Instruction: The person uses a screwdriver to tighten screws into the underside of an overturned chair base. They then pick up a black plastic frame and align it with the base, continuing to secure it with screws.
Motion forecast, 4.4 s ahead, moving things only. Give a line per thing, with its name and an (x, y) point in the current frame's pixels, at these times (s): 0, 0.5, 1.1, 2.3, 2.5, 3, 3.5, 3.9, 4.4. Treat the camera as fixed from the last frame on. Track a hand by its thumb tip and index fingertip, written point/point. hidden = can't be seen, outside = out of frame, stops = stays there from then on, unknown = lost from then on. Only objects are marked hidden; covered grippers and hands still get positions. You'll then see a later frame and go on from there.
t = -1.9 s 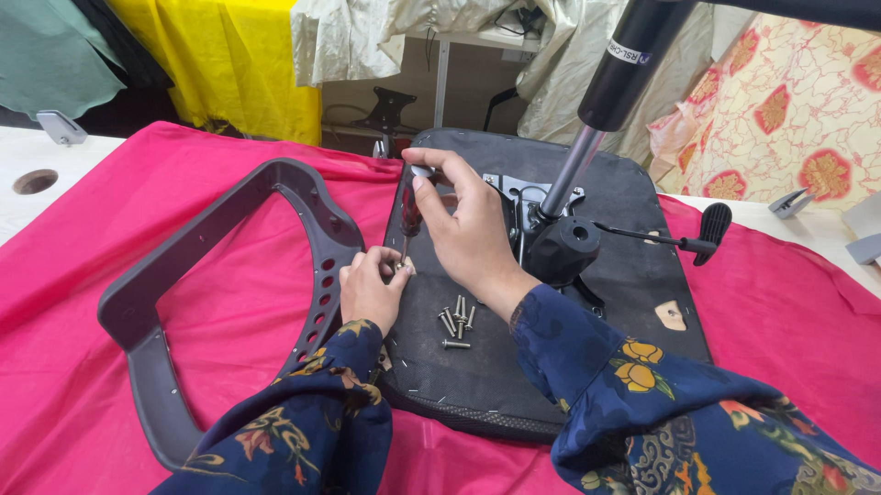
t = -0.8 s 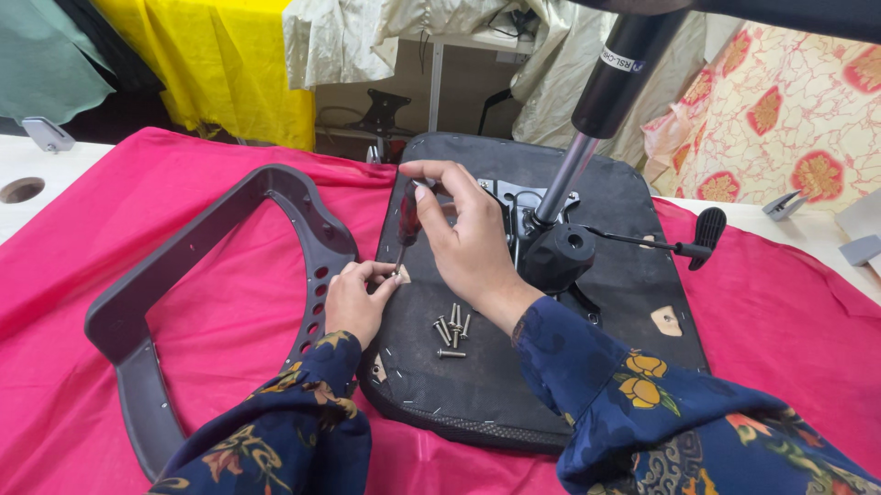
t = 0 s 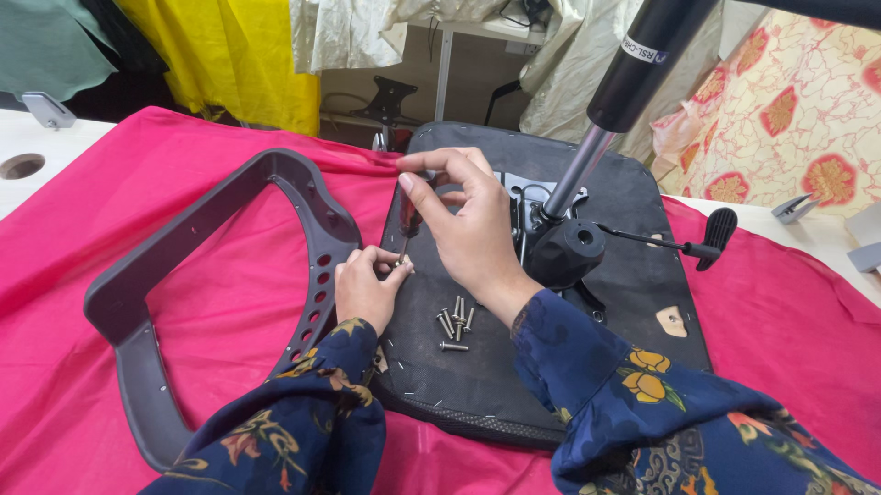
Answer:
right hand: (407, 181)/(405, 168) (425, 178)/(422, 163) (435, 178)/(433, 149) (426, 183)/(422, 151) (406, 187)/(405, 154) (419, 179)/(409, 155) (424, 176)/(417, 148) (408, 184)/(400, 170) (406, 184)/(404, 169)

